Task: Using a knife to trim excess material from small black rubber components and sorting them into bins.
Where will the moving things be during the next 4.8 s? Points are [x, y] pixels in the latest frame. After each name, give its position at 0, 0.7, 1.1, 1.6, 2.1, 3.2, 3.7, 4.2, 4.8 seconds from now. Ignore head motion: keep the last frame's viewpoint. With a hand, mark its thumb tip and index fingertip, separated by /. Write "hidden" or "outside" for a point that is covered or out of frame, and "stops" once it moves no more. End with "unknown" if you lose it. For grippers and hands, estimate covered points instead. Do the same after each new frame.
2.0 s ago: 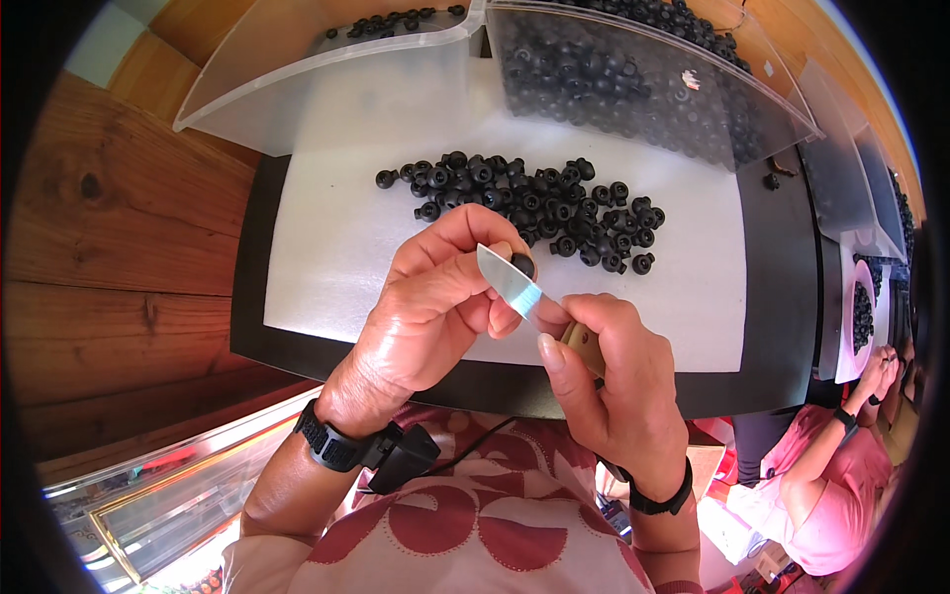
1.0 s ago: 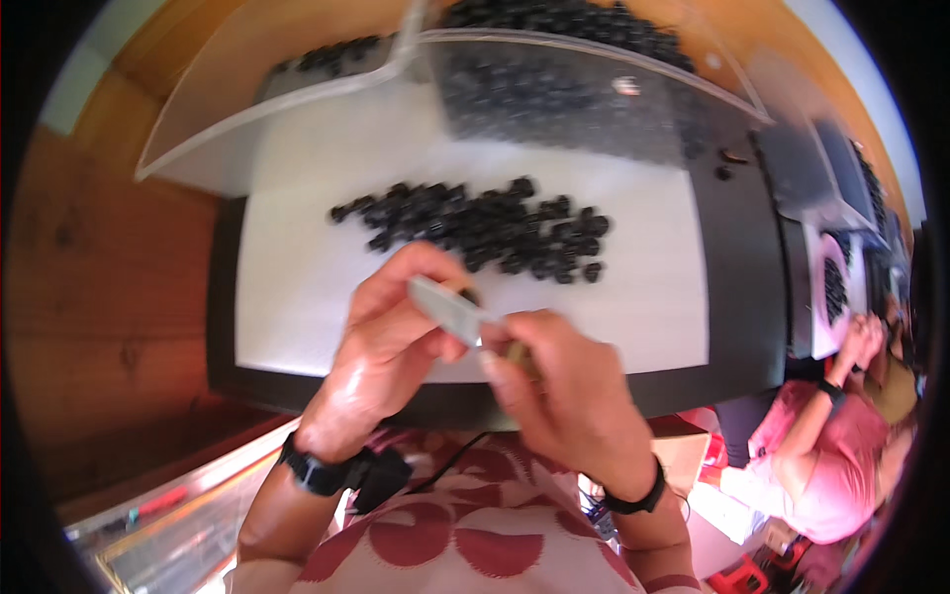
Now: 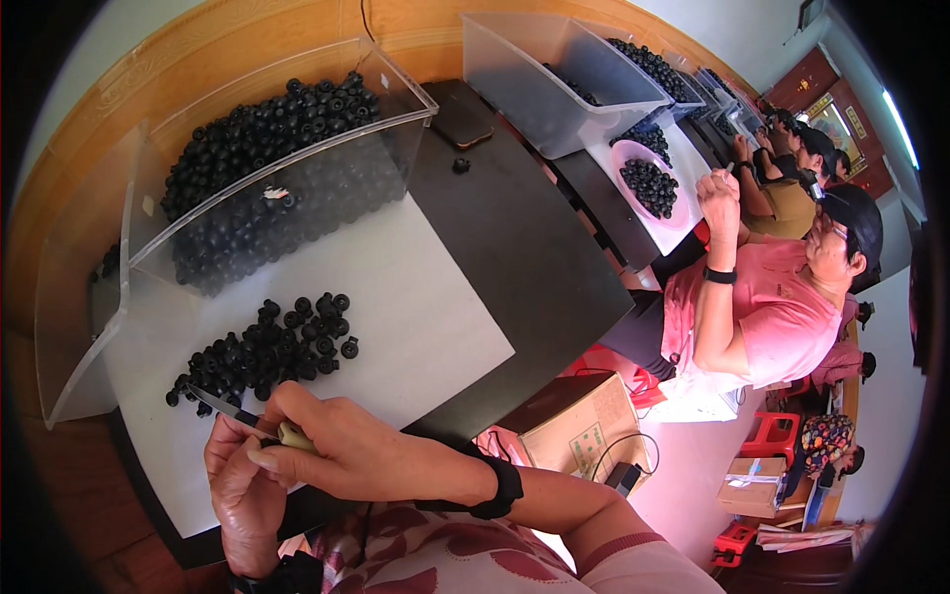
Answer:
small knife with pale handle: [252, 422] [267, 396] [272, 392] [280, 381] [350, 381] [305, 382] [311, 392] [268, 414] [260, 431]
black rubber component: [269, 443] [278, 464] [274, 452] [205, 435] hidden hidden hidden hidden hidden
black rubber component: hidden hidden [215, 423] [215, 423] [215, 423] [268, 431] [280, 417] hidden hidden
left hand: [246, 436]/[253, 429] [255, 444]/[272, 444] [251, 436]/[267, 438] [176, 423]/[191, 421] [93, 389]/[106, 372] [281, 439]/[268, 415] [280, 429]/[282, 397] [264, 421]/[260, 395] [250, 426]/[261, 408]
right hand: [263, 454]/[279, 430] [272, 442]/[288, 429] [272, 440]/[287, 429] [274, 439]/[287, 431] [335, 435]/[339, 421] [310, 431]/[312, 416] [311, 431]/[305, 402] [298, 438]/[296, 410] [292, 448]/[287, 419]

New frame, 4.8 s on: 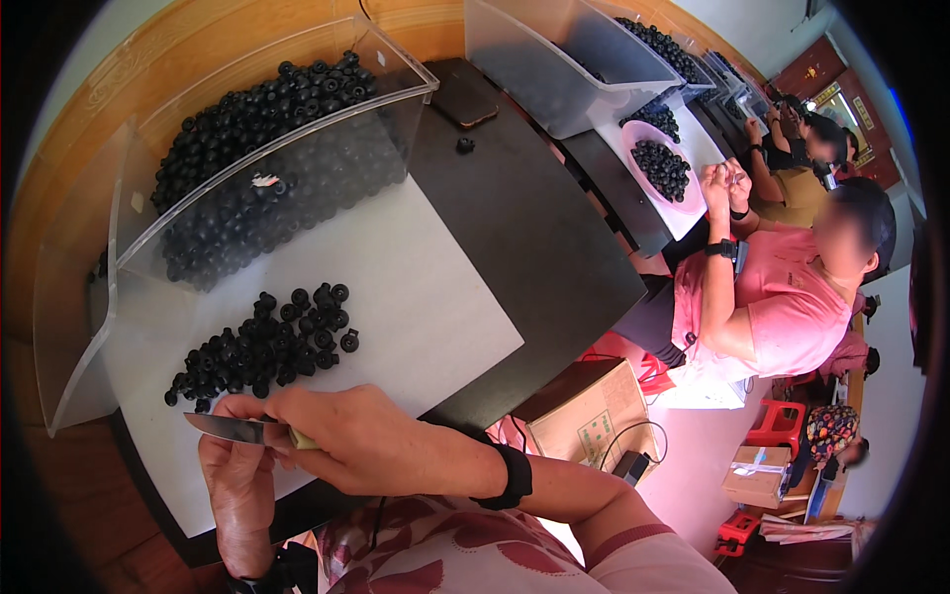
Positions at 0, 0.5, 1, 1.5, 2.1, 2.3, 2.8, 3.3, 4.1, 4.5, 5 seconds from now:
small knife with pale handle: [255, 432] [247, 440] [250, 441] [279, 411] [246, 406] [248, 396] [244, 407] [272, 439] [268, 437] stops
black rubber component: hidden hidden hidden [247, 431] [249, 452] [248, 452] [239, 429] stops
left hand: [244, 426]/[257, 406] [234, 438]/[257, 405] [234, 438]/[259, 408] [224, 422]/[260, 419] [223, 442]/[265, 431] [220, 442]/[264, 435] [212, 413]/[255, 411] [214, 423]/[259, 414] stops
right hand: [288, 448]/[282, 418] [278, 452]/[239, 410] [285, 464]/[249, 409] [300, 440]/[297, 405] [252, 450]/[257, 424] [253, 440]/[261, 423] [262, 441]/[264, 417] [298, 460]/[282, 433] [290, 457]/[277, 429] stops

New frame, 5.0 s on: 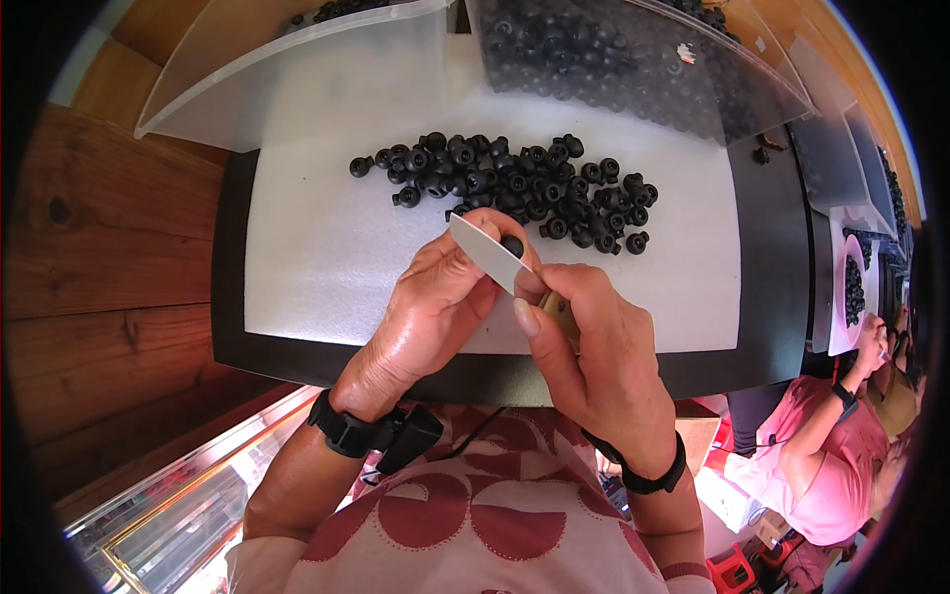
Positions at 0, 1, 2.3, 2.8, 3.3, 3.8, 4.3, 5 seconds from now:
small knife with pale handle: [517, 276] [571, 233] [617, 225] [620, 241] [611, 240] [576, 230] [586, 222] [524, 276]
black rubber component: [511, 247] [512, 263] outside hidden hidden hidden hidden hidden
black rubber component: [456, 212] [456, 212] [456, 212] [458, 216] [460, 211] [537, 271] [527, 261] [506, 239]
left hand: [477, 227]/[522, 244] [488, 231]/[529, 256] outside [455, 233]/[446, 211] [455, 229]/[448, 201] [539, 287]/[536, 260] [515, 240]/[536, 215] [470, 229]/[508, 221]
right hand: [525, 313]/[541, 274] [545, 278]/[566, 252] [586, 289]/[593, 261] [594, 300]/[602, 272] [587, 298]/[596, 275] [558, 278]/[568, 256] [581, 273]/[576, 254] [528, 309]/[550, 285]

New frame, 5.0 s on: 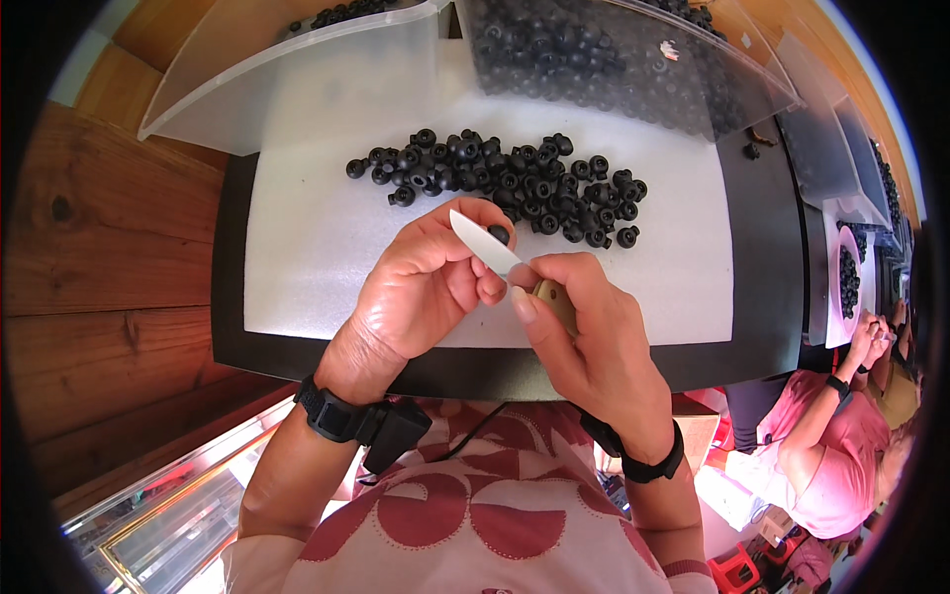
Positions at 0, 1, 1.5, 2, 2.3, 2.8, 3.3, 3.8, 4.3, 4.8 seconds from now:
small knife with pale handle: [515, 269] [507, 266] [545, 236] [511, 236] [517, 233] [596, 224] [600, 249] [604, 254] [582, 260] [547, 225]
black rubber component: [497, 235] [494, 238] [491, 248] [486, 273] [488, 281] [311, 92] [222, 19] hidden hidden hidden
black rubber component: [401, 196] [401, 196] [401, 196] [401, 196] [401, 196] [401, 196] [401, 196] [401, 196] [405, 199] [491, 248]
left hand: [462, 224]/[499, 217] [459, 236]/[494, 224] [467, 236]/[486, 227] [471, 252]/[485, 251] [472, 256]/[486, 258] [279, 100]/[319, 87] [225, 30]/[239, 2] [323, 165]/[334, 145] [407, 218]/[396, 192] [488, 258]/[493, 233]
right hand: [520, 301]/[541, 277] [515, 299]/[534, 274] [544, 276]/[563, 257] [501, 270]/[521, 260] [500, 266]/[517, 261] [568, 274]/[576, 261] [572, 298]/[583, 276] [571, 304]/[583, 279] [561, 310]/[574, 287] [550, 275]/[554, 259]

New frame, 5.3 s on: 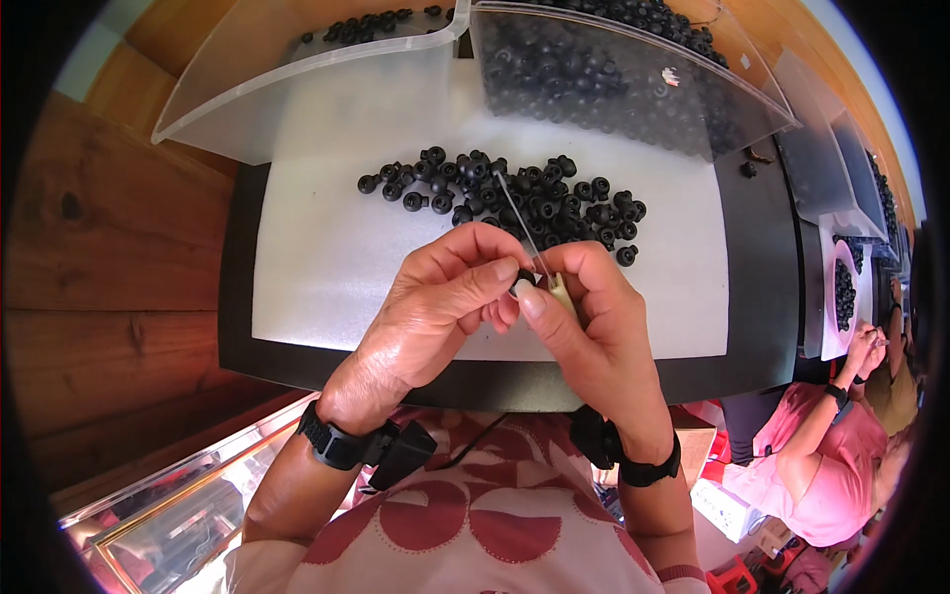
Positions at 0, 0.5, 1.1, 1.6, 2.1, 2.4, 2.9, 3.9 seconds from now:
small knife with pale handle: [534, 247] [550, 240] [518, 294] [515, 289] [527, 272] [545, 263] [518, 295] [551, 249]
black rubber component: [522, 282] [515, 283] [505, 261] [506, 262] [508, 277] [503, 266] [503, 261] [496, 306]
left hand: [503, 260]/[519, 256] [498, 259]/[517, 261] [475, 248]/[497, 243] [477, 256]/[497, 245] [486, 255]/[498, 246] [482, 249]/[497, 246] [470, 255]/[494, 243] [480, 277]/[489, 279]
right hand: [529, 292]/[539, 274] [536, 286]/[543, 278] [526, 329]/[543, 300] [524, 325]/[542, 300] [532, 306]/[546, 291] [548, 297]/[562, 282] [526, 329]/[542, 303] [531, 294]/[544, 278]

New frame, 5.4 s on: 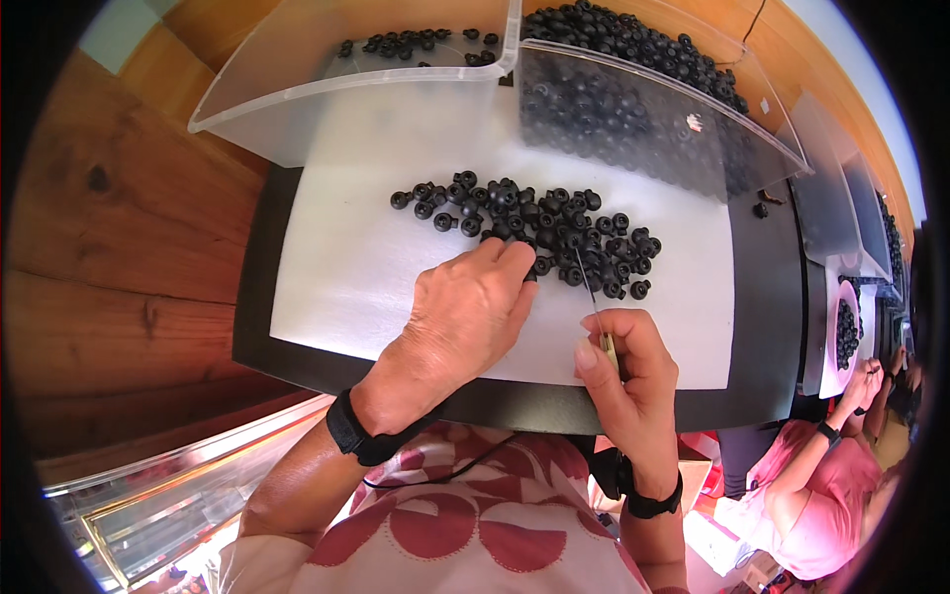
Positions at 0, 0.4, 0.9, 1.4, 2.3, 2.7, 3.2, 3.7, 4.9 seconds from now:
small knife with pale handle: [595, 309] [594, 288] [540, 320] [534, 320] [534, 315] [542, 295] [543, 312] [535, 316] [533, 318]
black rubber component: [528, 273] [533, 293] [533, 294] [530, 297] [527, 291] [525, 302] [512, 294] [521, 287] [521, 290]
left hand: [522, 286]/[515, 274] [527, 290]/[532, 287] [511, 279]/[533, 281] [507, 281]/[530, 282] [503, 283]/[525, 277] [504, 281]/[526, 271] [497, 270]/[520, 268] [498, 280]/[519, 271] [498, 281]/[520, 273]
right hand: [576, 348]/[591, 330] [591, 335]/[590, 321] [547, 349]/[558, 331] [541, 350]/[555, 329] [541, 342]/[555, 326] [546, 330]/[561, 316] [550, 340]/[562, 326] [543, 344]/[556, 328] [541, 346]/[553, 328]

